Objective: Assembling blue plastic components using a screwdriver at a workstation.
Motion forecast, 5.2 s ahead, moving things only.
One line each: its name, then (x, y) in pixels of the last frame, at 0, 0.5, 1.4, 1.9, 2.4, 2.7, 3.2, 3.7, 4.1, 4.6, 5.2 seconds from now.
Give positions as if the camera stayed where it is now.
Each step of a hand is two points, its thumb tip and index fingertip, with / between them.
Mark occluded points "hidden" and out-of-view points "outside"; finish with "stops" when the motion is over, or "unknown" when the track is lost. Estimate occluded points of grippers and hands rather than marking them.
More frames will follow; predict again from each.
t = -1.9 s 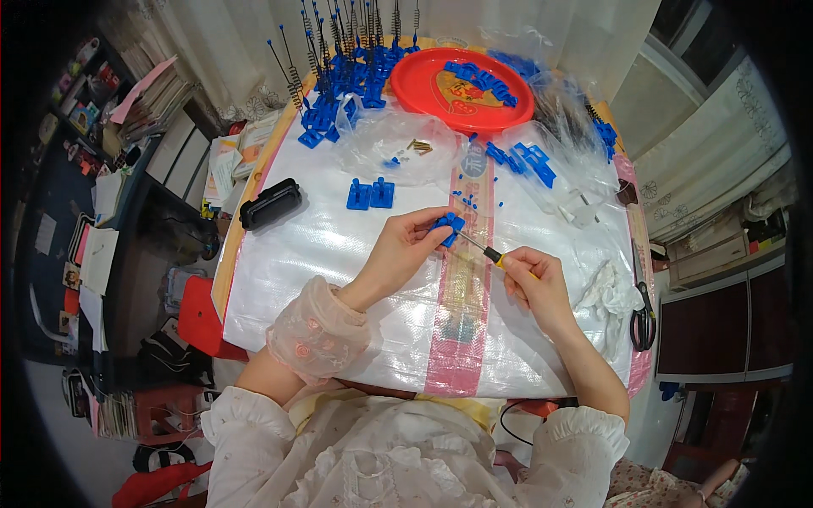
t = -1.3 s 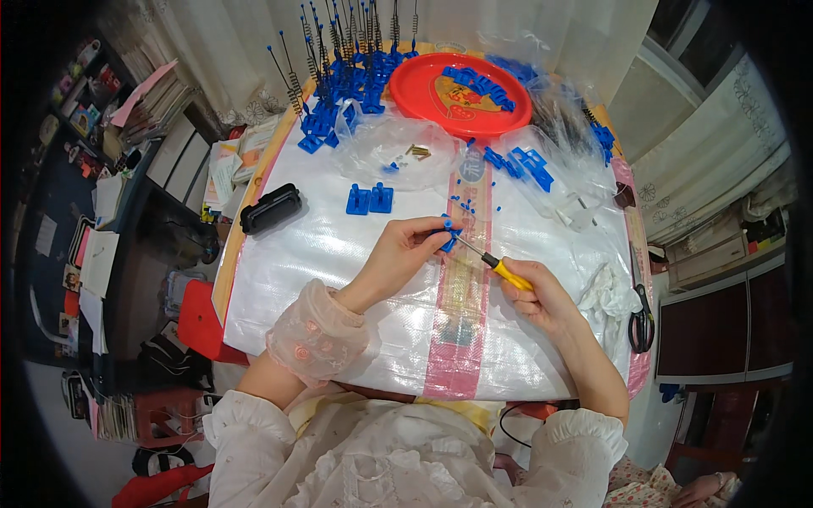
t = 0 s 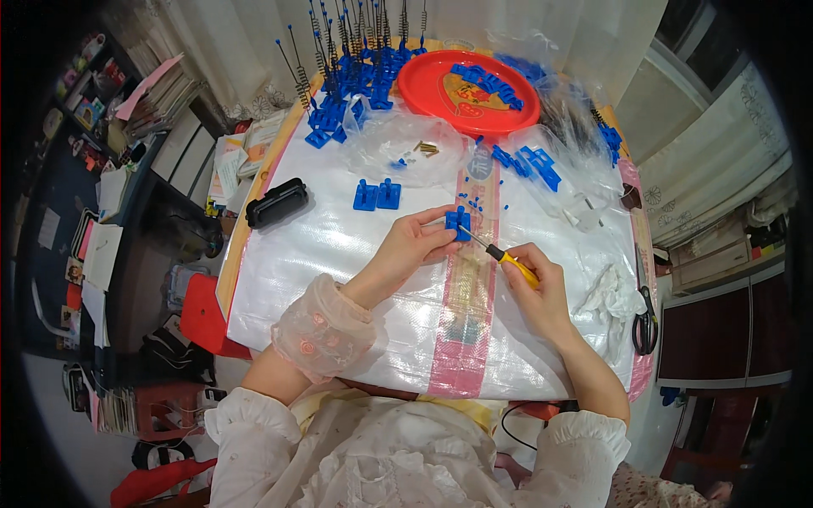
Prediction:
blue plastic bracket with pivot stem: (459, 225) (463, 232) (483, 259) (479, 251) (466, 230) (452, 215) (458, 228) (457, 231) (457, 234) (457, 236) (452, 245)
yellow and black screwdriver: (502, 257) (535, 235) (528, 272) (530, 268) (517, 249) (507, 254) (507, 257) (503, 261) (501, 265) (503, 260) (500, 268)
left hand: (454, 233)/(457, 208) (459, 238)/(465, 208) (478, 274)/(489, 234) (476, 257)/(482, 236) (456, 232)/(468, 220) (447, 217)/(455, 203) (448, 227)/(457, 216) (449, 229)/(460, 220) (452, 234)/(463, 225) (452, 234)/(461, 225) (452, 242)/(462, 234)
right hand: (507, 264)/(509, 261) (549, 236)/(526, 244) (491, 284)/(497, 274) (501, 275)/(508, 248) (509, 266)/(522, 246) (510, 268)/(509, 260) (513, 263)/(508, 261) (516, 260)/(501, 271) (516, 260)/(498, 275) (508, 272)/(519, 262) (503, 273)/(508, 269)

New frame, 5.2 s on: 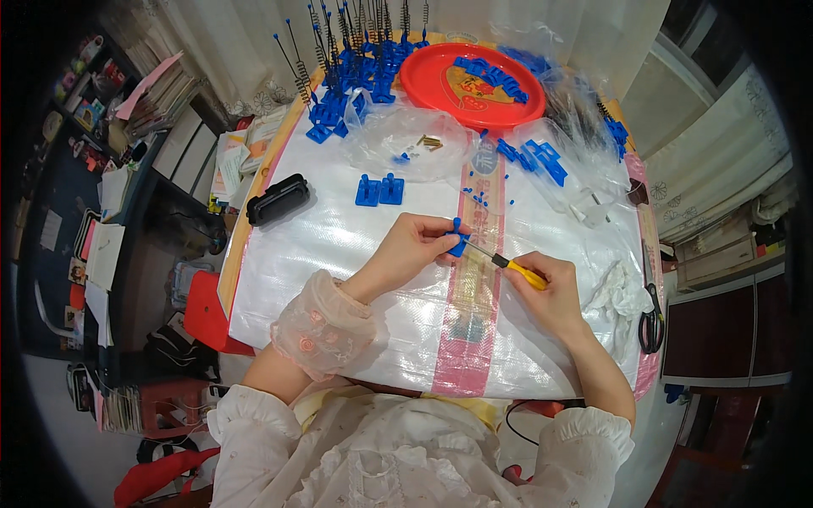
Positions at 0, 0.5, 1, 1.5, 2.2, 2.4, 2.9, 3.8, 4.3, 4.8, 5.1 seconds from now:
blue plastic bracket with pivot stem: (457, 240) (456, 240) (462, 236) (460, 243) (465, 235) (464, 227) (487, 271) (494, 263) (489, 258) (462, 220) (464, 228)
yellow and black screwdriver: (506, 264) (504, 266) (507, 264) (507, 268) (513, 264) (524, 251) (529, 256) (538, 250) (524, 257) (521, 249) (516, 254)
left hand: (456, 238)/(467, 230) (454, 242)/(465, 234) (459, 238)/(471, 227) (458, 247)/(469, 236) (463, 242)/(475, 220) (463, 240)/(471, 213) (489, 295)/(495, 259) (486, 286)/(494, 243) (479, 271)/(492, 248) (450, 215)/(462, 207) (456, 220)/(467, 212)
right hand: (509, 270)/(514, 265) (506, 270)/(507, 273) (514, 263)/(510, 269) (507, 280)/(517, 267) (516, 264)/(516, 268) (521, 256)/(522, 253) (504, 269)/(508, 256) (512, 266)/(513, 260) (510, 270)/(522, 253) (518, 262)/(529, 240) (517, 266)/(526, 248)

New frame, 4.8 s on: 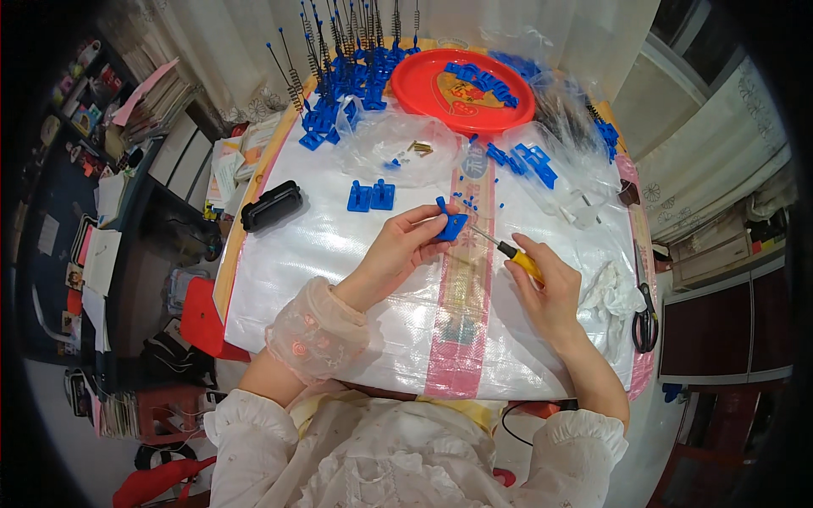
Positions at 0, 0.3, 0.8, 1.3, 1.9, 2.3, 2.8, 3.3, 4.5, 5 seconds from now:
blue plastic bracket with pivot stem: (451, 224) (454, 231) (456, 233) (451, 240) (448, 244) (447, 244) (448, 243) (449, 241) (453, 229) (454, 229)
yellow and black screwdriver: (509, 251) (505, 256) (505, 258) (498, 265) (492, 269) (490, 273) (490, 272) (493, 272) (505, 257) (506, 255)
left hand: (439, 220)/(451, 211) (445, 224)/(457, 216) (448, 226)/(458, 218) (447, 236)/(457, 230) (454, 244)/(462, 237) (452, 242)/(459, 239) (452, 242)/(460, 238) (452, 241)/(461, 235) (449, 239)/(456, 219) (447, 237)/(457, 215)
right hand: (507, 265)/(517, 242) (507, 268)/(514, 250) (505, 270)/(514, 252) (498, 276)/(505, 258) (498, 269)/(492, 275) (499, 268)/(492, 279) (501, 266)/(493, 279) (505, 263)/(497, 281) (509, 267)/(513, 250) (513, 265)/(517, 248)

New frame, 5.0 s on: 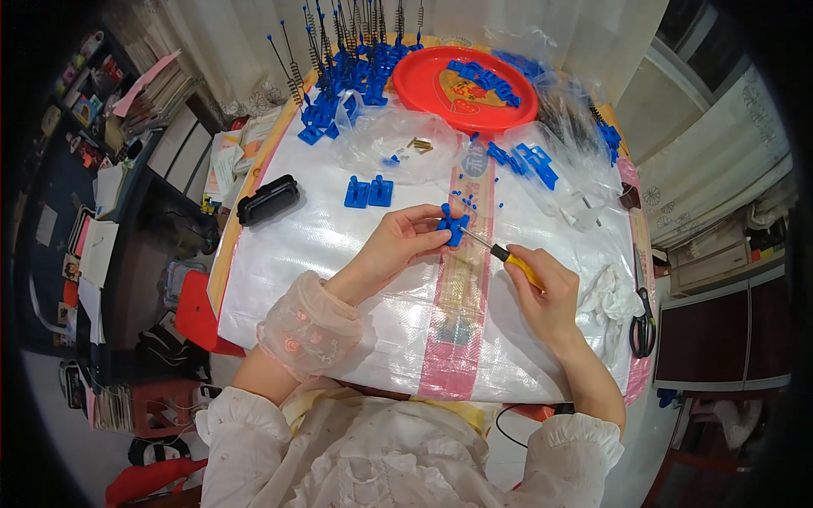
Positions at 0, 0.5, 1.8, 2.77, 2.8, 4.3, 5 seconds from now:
blue plastic bracket with pivot stem: (452, 227) (452, 236) (446, 218) (469, 262) (472, 266) (486, 273) (486, 274)
yellow and black screwdriver: (504, 255) (502, 262) (514, 243) (517, 272) (516, 279) (533, 264) (529, 276)
left hand: (445, 236)/(456, 213) (446, 238)/(457, 225) (447, 232)/(458, 210) (472, 278)/(481, 249) (473, 282)/(481, 252) (481, 297)/(493, 257) (481, 299)/(496, 260)
right hand: (511, 265)/(516, 249) (506, 272)/(510, 256) (515, 253)/(524, 248) (490, 282)/(497, 255) (491, 282)/(497, 257) (504, 276)/(504, 266) (499, 280)/(503, 268)

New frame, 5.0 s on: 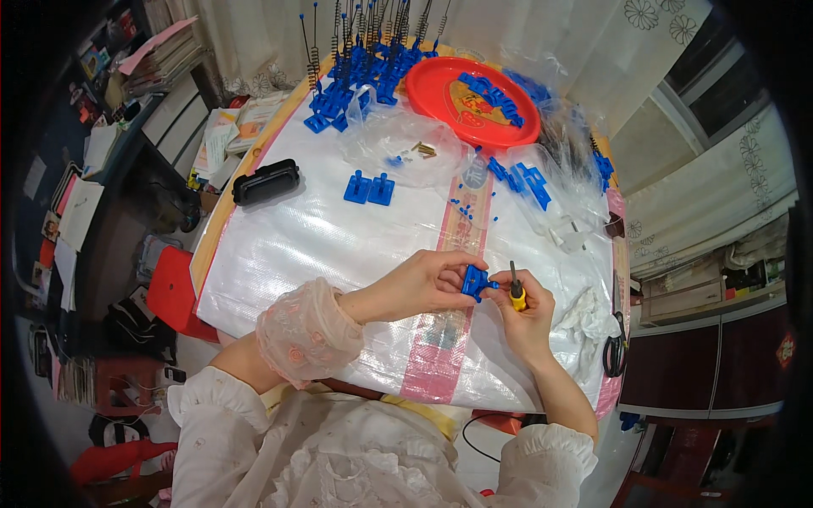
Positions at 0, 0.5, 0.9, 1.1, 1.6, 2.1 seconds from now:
blue plastic bracket with pivot stem: (476, 283) (472, 271) (450, 229) (452, 234) (451, 239) (448, 240)
yellow and black screwdriver: (517, 290) (506, 283) (495, 271) stops
left hand: (471, 306)/(488, 270) (467, 284)/(482, 264) (442, 223)/(455, 217) (444, 226)/(457, 220) (447, 235)/(456, 230) (446, 234)/(456, 232)
right hand: (488, 290)/(493, 279) (489, 285)/(502, 268) (496, 280)/(506, 268) (496, 281)/(506, 264) (499, 283)/(505, 267) (506, 282)/(507, 269)

